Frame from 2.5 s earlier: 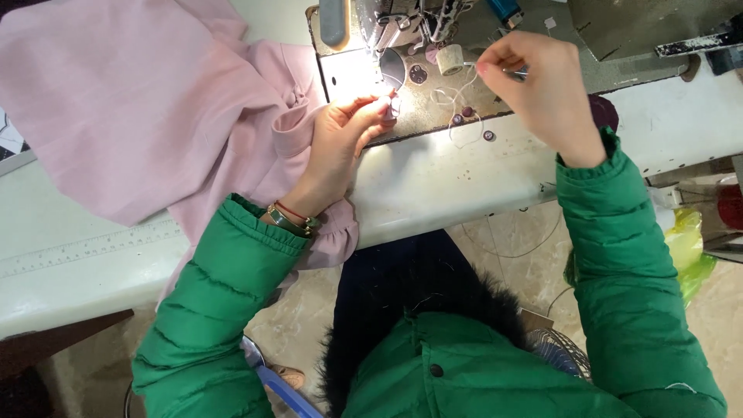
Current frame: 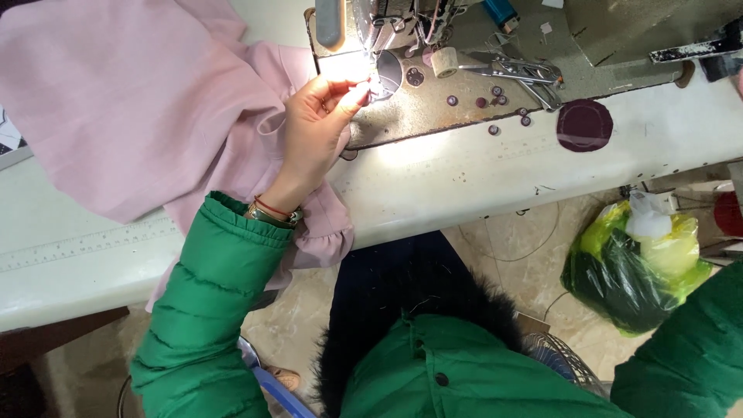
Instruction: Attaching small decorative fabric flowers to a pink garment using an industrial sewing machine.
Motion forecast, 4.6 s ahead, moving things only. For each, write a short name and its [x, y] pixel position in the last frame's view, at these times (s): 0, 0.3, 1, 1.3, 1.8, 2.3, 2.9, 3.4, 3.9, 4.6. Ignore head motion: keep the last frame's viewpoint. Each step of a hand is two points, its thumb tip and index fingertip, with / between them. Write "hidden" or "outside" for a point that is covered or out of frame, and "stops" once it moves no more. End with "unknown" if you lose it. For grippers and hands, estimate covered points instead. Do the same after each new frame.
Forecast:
small pink fabric flower: [375, 86] [369, 88] [381, 104] [381, 105] [381, 105] [380, 99] [386, 100] [383, 99] [384, 99] [392, 107]
hand needle with white thread: hidden [708, 223] [467, 159] [436, 150] [405, 117] [388, 101] [392, 99] [394, 107] [397, 108] [403, 105]
left hand: [366, 96]/[360, 86] [359, 86]/[359, 71] [381, 103]/[388, 93] [383, 106]/[385, 85] [378, 105]/[376, 99] [386, 111]/[378, 105] [382, 109]/[368, 99] [383, 108]/[358, 105] [383, 109]/[362, 106] [388, 115]/[369, 110]

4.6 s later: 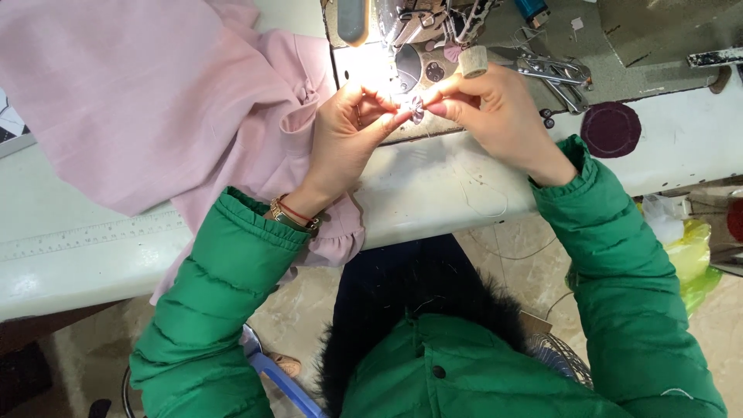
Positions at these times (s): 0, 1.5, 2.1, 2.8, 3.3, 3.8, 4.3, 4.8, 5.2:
left hand: [409, 117]/[390, 111] [409, 112]/[394, 110] [412, 115]/[392, 107] [411, 121]/[397, 113] [412, 121]/[404, 114] [406, 114]/[395, 106] [405, 116]/[394, 106] [408, 122]/[395, 119] [412, 123]/[402, 118]
right hand: [432, 104]/[426, 110] [434, 106]/[438, 115] [440, 107]/[436, 110] [435, 107]/[433, 113] [426, 113]/[422, 126] [440, 118]/[435, 114] [439, 110]/[432, 111] [436, 111]/[434, 115] [429, 118]/[419, 131]

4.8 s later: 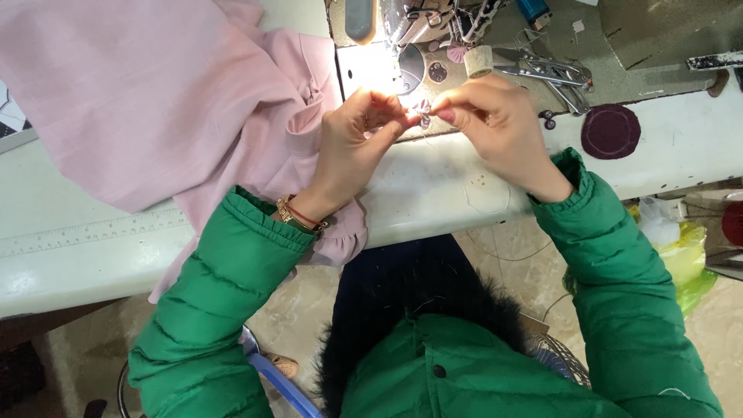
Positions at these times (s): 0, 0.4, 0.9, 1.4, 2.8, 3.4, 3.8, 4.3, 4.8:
hand needle with white thread: [432, 111] [433, 112] [437, 110] [429, 108] [456, 105] [432, 115] hidden hidden hidden
left hand: [410, 121]/[398, 118] [415, 122]/[404, 117] [413, 116]/[397, 109] [412, 120]/[397, 107] [419, 119]/[398, 95] [427, 130]/[417, 100] [419, 128]/[424, 118] [407, 113]/[421, 120] [422, 131]/[432, 120]
right hand: [438, 111]/[436, 115] [431, 117]/[421, 131] [446, 115]/[442, 107] [439, 112]/[433, 113] [463, 104]/[462, 111] [434, 113]/[436, 132] [433, 109]/[436, 115] [427, 119]/[439, 100] [437, 111]/[437, 110]

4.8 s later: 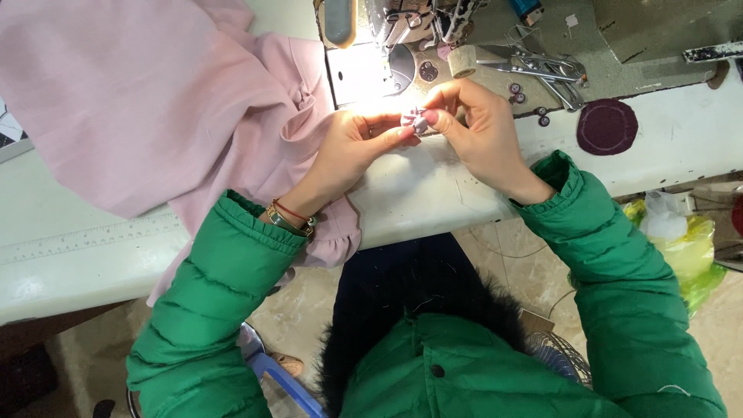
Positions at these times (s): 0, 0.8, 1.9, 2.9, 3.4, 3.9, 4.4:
left hand: [411, 132]/[422, 120] [411, 126]/[418, 125] [397, 113]/[402, 127] [403, 121]/[415, 127] [402, 117]/[417, 122] [406, 120]/[412, 123] [415, 123]/[415, 126]
right hand: [426, 111]/[426, 110] [417, 124]/[419, 119] [416, 133]/[418, 116] [420, 131]/[426, 122] [425, 122]/[431, 116] [430, 115]/[429, 113] [421, 128]/[429, 122]

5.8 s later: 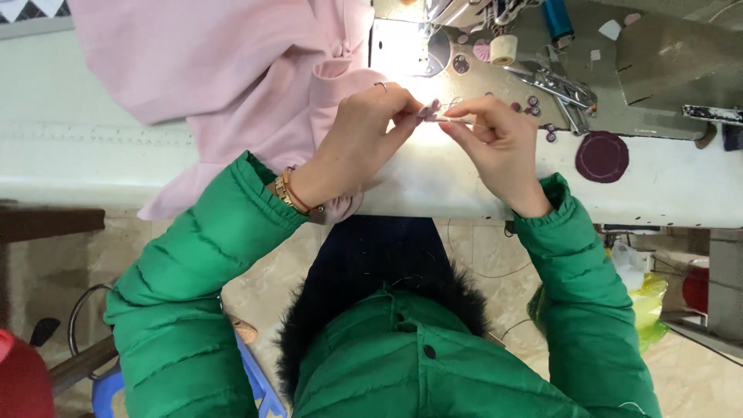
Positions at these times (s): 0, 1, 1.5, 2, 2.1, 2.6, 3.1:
small pink fabric flower: [428, 113] [351, 156] [239, 149] [300, 146] [308, 150] [422, 168] [460, 98]
hand needle with white thread: [448, 120] [555, 127] [589, 173] [623, 219] [625, 223] hidden hidden
left hand: [419, 117]/[419, 115] [340, 149]/[332, 157] [232, 150]/[236, 145] [295, 156]/[297, 146] [305, 159]/[308, 149] [410, 178]/[416, 165] [336, 176]/[309, 147]
right hand: [444, 122]/[450, 113] [570, 123]/[566, 127] unknown

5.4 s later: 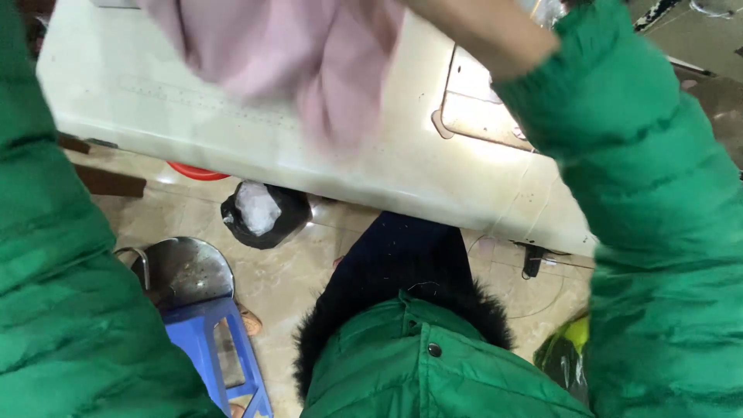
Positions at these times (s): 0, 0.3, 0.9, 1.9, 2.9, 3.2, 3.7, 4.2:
pink garment: [296, 46] [224, 18] [323, 85] [330, 83] [307, 103] [305, 103] [363, 76] [350, 67]
right hand: [374, 46]/[365, 26] [409, 40]/[397, 14] [408, 98]/[416, 56] [430, 86]/[392, 63] [376, 210]/[352, 161] [360, 59]/[359, 16] [457, 2]/outside [329, 155]/[309, 97]

